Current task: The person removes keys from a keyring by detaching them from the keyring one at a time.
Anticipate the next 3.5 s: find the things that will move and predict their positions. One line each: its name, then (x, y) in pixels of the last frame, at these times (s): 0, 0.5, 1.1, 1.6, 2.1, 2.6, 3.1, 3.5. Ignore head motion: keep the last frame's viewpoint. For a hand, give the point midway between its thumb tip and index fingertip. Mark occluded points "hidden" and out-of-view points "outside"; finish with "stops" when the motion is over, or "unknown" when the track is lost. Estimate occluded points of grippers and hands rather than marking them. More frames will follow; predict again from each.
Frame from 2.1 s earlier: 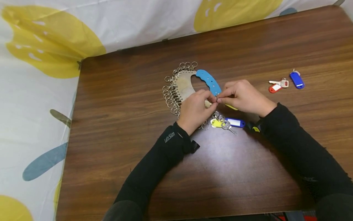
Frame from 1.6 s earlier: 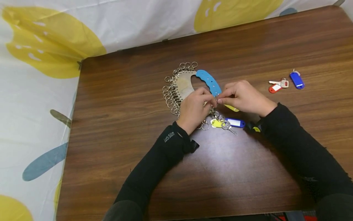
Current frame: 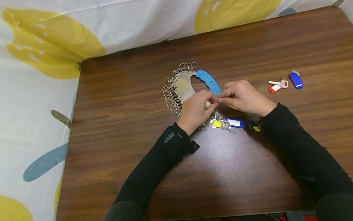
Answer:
key with yellow tag: (231, 106) (230, 106) (231, 107) (231, 108) (231, 108) (249, 95) (276, 85) hidden
right hand: (213, 102) (213, 102) (213, 102) (213, 104) (213, 103) (230, 91) (255, 78) unknown

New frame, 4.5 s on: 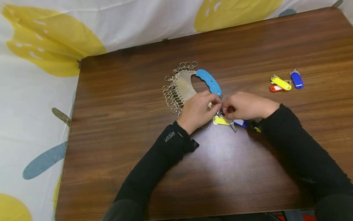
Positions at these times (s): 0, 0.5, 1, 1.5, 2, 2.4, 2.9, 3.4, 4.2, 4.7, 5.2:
key with blue tag: (237, 123) (237, 112) (234, 108) (232, 104) (234, 105) (232, 106) (222, 102) (225, 102) (225, 102) hidden hidden
left hand: (214, 105) (215, 107) (212, 100) (212, 102) (211, 103) (207, 101) (205, 98) (205, 100) (205, 100) (207, 98) (209, 97)
right hand: (221, 117) (220, 107) (216, 102) (215, 99) (214, 98) (214, 101) (210, 106) (211, 104) (213, 98) stops

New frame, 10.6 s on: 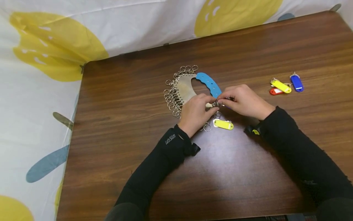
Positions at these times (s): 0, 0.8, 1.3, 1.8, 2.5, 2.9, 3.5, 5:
key with blue tag: hidden hidden hidden hidden (228, 107) (228, 107) (226, 107) (241, 95)
right hand: (212, 103) (213, 103) (213, 102) (213, 103) (213, 103) (213, 102) (213, 103) (231, 92)

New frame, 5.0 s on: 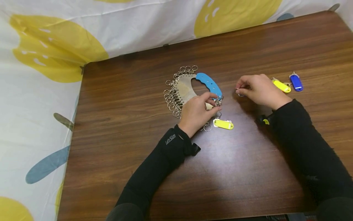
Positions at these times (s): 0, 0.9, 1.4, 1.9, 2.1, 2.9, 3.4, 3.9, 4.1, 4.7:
key with blue tag: (241, 95) (292, 79) (290, 82) (288, 86) stops
key with yellow tag: (223, 124) (223, 124) (223, 124) (223, 124) (223, 124) (225, 118) (224, 116) (229, 116) (229, 113) (229, 110)
left hand: (214, 104) (214, 106) (215, 106) (214, 105) (212, 103) (214, 106) (213, 111) (214, 105) (213, 104) (211, 101)
right hand: (231, 92) (277, 71) (278, 76) (260, 78) (225, 112) (222, 117) (219, 116) (215, 109) (216, 106) (217, 107)

